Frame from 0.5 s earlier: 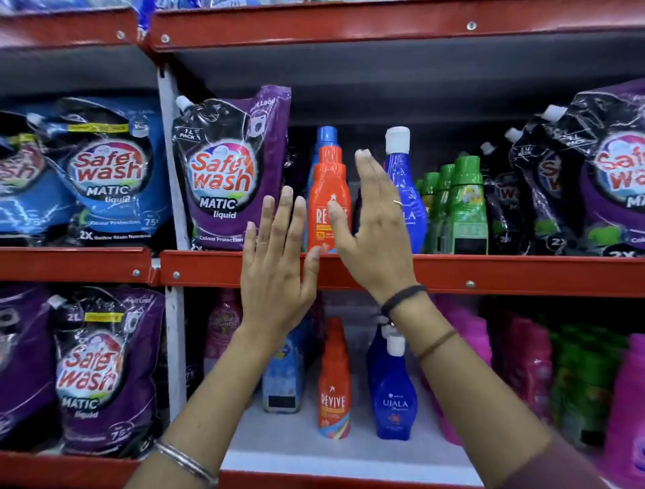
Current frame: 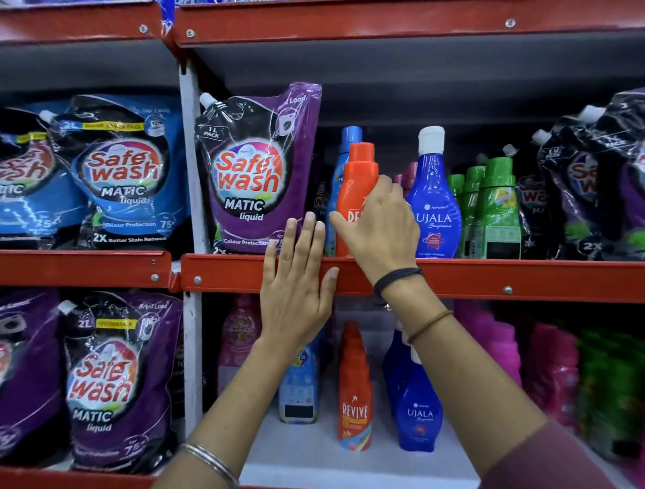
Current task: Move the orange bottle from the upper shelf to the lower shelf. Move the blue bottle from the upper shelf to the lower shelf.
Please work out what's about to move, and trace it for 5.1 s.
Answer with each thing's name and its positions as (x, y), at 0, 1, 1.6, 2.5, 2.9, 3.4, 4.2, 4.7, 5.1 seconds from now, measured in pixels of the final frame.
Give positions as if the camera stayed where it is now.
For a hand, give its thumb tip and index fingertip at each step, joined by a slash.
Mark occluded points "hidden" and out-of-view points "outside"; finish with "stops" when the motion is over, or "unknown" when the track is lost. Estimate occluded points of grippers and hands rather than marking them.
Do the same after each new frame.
orange Revive bottle: (357, 199) (377, 387) (354, 423) (355, 432) stops
blue Ujala bottle with white cap: (433, 202) (433, 202) (433, 202) (433, 202) (431, 199) (437, 196) (476, 347) (435, 419) (430, 426)
left hand: (330, 264)/(316, 222) (338, 268)/(331, 229) (339, 267)/(330, 228) (393, 256)/(376, 214) (395, 262)/(375, 222) stops
right hand: (334, 207)/(375, 184) (349, 389)/(392, 364) (333, 426)/(372, 397) (431, 215)/(467, 200) (399, 216)/(460, 192) (402, 214)/(466, 189) (438, 357)/(497, 334) (408, 438)/(452, 412) (403, 443)/(447, 417)

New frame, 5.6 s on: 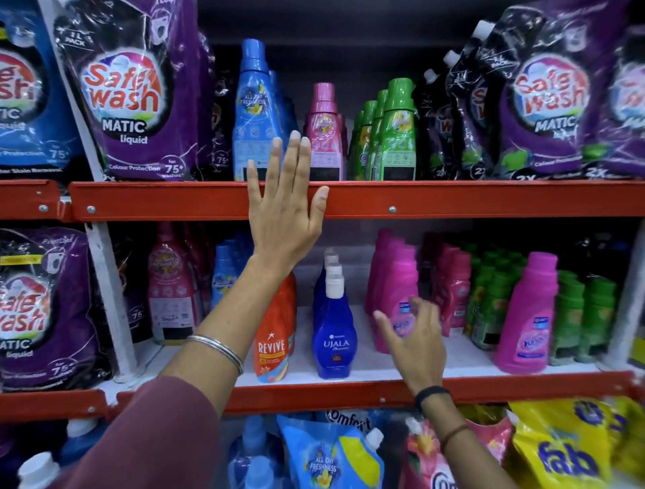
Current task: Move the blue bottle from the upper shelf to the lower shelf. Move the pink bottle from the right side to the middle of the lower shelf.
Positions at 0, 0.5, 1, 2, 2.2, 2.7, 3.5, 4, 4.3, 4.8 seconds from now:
pink Vanish bottle: (529, 316) (526, 314) (519, 315) (402, 319) (403, 318) (410, 315) stops
left hand: (322, 184)/(301, 141) (349, 175)/(328, 133) (348, 175)/(328, 133) (347, 182)/(331, 141) (346, 186)/(331, 145) (418, 316)/(406, 277) (413, 323)/(391, 307) (328, 342)/(324, 313) (310, 332)/(318, 315) (309, 335)/(321, 313)
right hand: (377, 312)/(409, 300) (514, 285)/(566, 278) (506, 294)/(542, 287) (389, 285)/(433, 285) (388, 282)/(432, 289) (460, 317)/(435, 312) (467, 323)/(429, 324) (401, 342)/(380, 326) (384, 327)/(352, 325) (379, 332)/(368, 319)

